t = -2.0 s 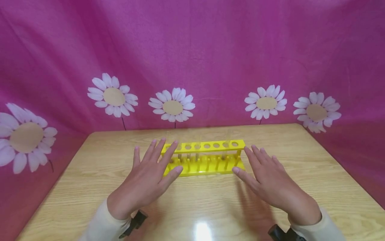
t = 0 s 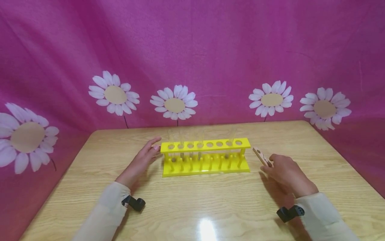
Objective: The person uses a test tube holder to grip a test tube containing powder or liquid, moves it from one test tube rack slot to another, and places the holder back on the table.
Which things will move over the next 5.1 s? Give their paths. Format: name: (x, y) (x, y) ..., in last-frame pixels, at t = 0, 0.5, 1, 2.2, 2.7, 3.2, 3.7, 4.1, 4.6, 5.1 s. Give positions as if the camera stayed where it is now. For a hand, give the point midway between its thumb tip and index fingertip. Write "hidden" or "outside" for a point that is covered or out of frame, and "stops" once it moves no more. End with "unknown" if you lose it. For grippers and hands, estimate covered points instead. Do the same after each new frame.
wooden test tube holder: (265, 159) (265, 160) (265, 160) (263, 159) (262, 161) (262, 159) (267, 149) (270, 141) (270, 136) (265, 131)
right hand: (265, 167) (266, 170) (267, 170) (265, 169) (264, 169) (265, 165) (270, 154) (273, 147) (273, 142) (263, 139)

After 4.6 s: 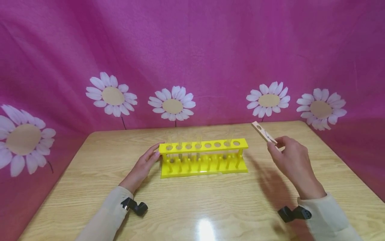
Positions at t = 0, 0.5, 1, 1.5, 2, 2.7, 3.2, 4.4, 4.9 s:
wooden test tube holder: (268, 137) (262, 131) (252, 129) (249, 132) (246, 134) (240, 138) (239, 144) (237, 149) (238, 149)
right hand: (271, 142) (260, 140) (253, 138) (252, 144) (248, 145) (243, 150) (243, 155) (240, 158) (241, 160)

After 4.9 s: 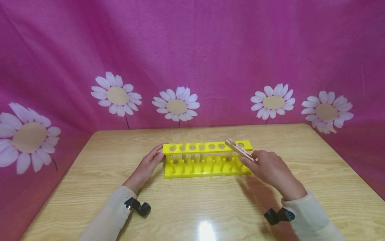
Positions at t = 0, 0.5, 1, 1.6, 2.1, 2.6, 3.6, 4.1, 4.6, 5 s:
wooden test tube holder: (242, 151) (242, 149) (242, 148) (243, 143) (244, 137) (245, 135) (236, 140) (234, 143) (232, 147) (230, 148)
glass test tube with powder: (232, 145) (232, 144) (231, 142) (232, 137) (234, 132) (237, 128) (228, 132) (227, 136) (223, 141) (222, 144)
right hand: (245, 162) (246, 161) (247, 156) (247, 152) (247, 149) (249, 148) (242, 154) (240, 155) (238, 159) (237, 160)

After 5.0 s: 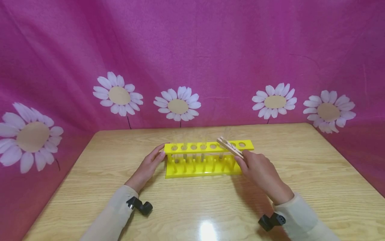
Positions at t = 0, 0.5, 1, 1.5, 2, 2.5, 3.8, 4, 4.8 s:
wooden test tube holder: (232, 148) (232, 149) (231, 150) (231, 149) (232, 146) (234, 141) (242, 134) (246, 133) (261, 134)
right hand: (238, 159) (238, 160) (237, 161) (237, 161) (237, 159) (239, 155) (244, 147) (248, 145) (263, 139)

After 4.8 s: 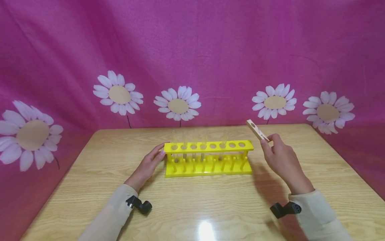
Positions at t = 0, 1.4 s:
wooden test tube holder: (261, 134) (257, 164)
right hand: (263, 139) (263, 159)

